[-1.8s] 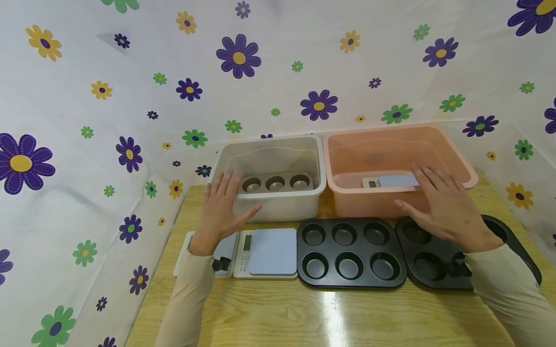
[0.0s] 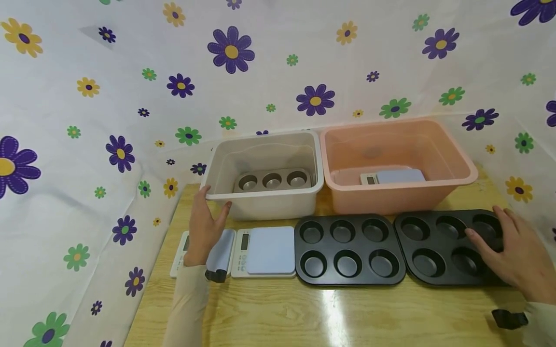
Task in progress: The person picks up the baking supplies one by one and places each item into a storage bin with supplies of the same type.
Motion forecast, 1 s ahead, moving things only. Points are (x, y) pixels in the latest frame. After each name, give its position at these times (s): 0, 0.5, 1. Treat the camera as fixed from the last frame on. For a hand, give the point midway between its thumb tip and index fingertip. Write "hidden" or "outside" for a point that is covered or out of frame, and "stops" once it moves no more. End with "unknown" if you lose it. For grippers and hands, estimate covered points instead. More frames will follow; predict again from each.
right hand: (480, 214) (482, 221) (500, 225)

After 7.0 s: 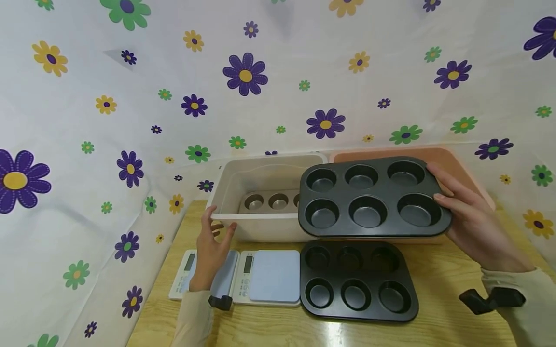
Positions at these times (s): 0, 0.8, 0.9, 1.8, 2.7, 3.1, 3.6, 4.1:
black six-cup muffin pan: (367, 195) (321, 179) (317, 178) (284, 179) (274, 184) (273, 192) (279, 205) (279, 205)
right hand: (429, 179) (375, 159) (369, 157) (329, 160) (302, 161) (297, 167) (298, 169) (304, 169)

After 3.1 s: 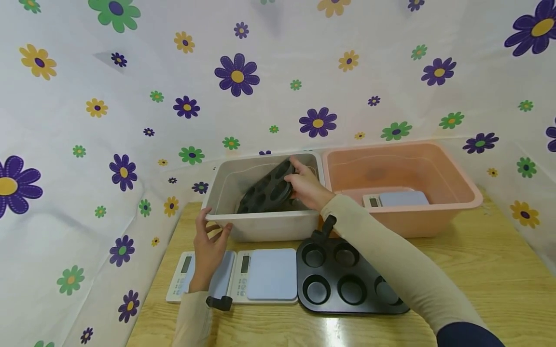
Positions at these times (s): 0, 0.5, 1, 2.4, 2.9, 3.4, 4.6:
black six-cup muffin pan: (268, 191) (274, 204) stops
right hand: (291, 166) (291, 168) (298, 168) (347, 207) (367, 238) (381, 251) (400, 260)

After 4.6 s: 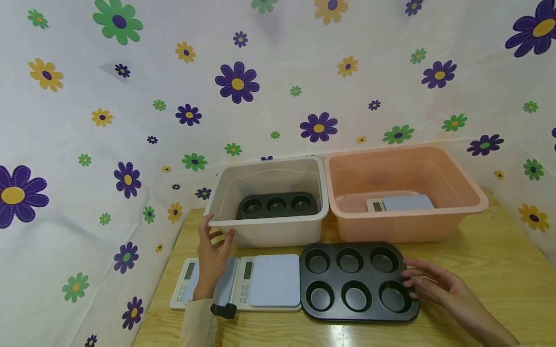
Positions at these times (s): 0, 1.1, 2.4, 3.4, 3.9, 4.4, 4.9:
black six-cup muffin pan: (354, 280) (354, 280) (364, 281) (369, 275) (368, 273) (368, 270) (364, 264)
right hand: (405, 265) (408, 268) (407, 259) (418, 254) (422, 250) (425, 246) (423, 239)

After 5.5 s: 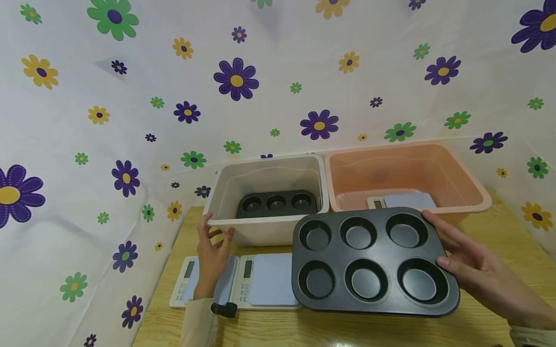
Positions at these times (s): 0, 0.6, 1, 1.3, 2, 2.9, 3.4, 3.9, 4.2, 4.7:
black six-cup muffin pan: (365, 257) (346, 225) (328, 204) (310, 194) (294, 184) (278, 183) (272, 186) (266, 190) stops
right hand: (427, 233) (408, 204) (387, 183) (364, 172) (342, 162) (315, 160) (307, 163) (297, 165) (294, 166) (289, 173)

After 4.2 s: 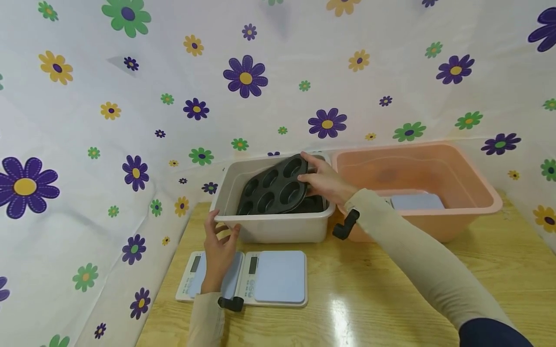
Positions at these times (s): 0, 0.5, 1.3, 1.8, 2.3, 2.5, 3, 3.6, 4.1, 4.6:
black six-cup muffin pan: (271, 189) (272, 192) (282, 205) stops
left hand: (233, 216) (232, 217) (233, 216) (230, 216) (224, 224) (224, 227) (215, 237) (211, 245) (208, 249) (208, 252)
right hand: (301, 165) (296, 171) (305, 170) (313, 167) (336, 164) (347, 163) (383, 160) (412, 160) (447, 158) (470, 164)

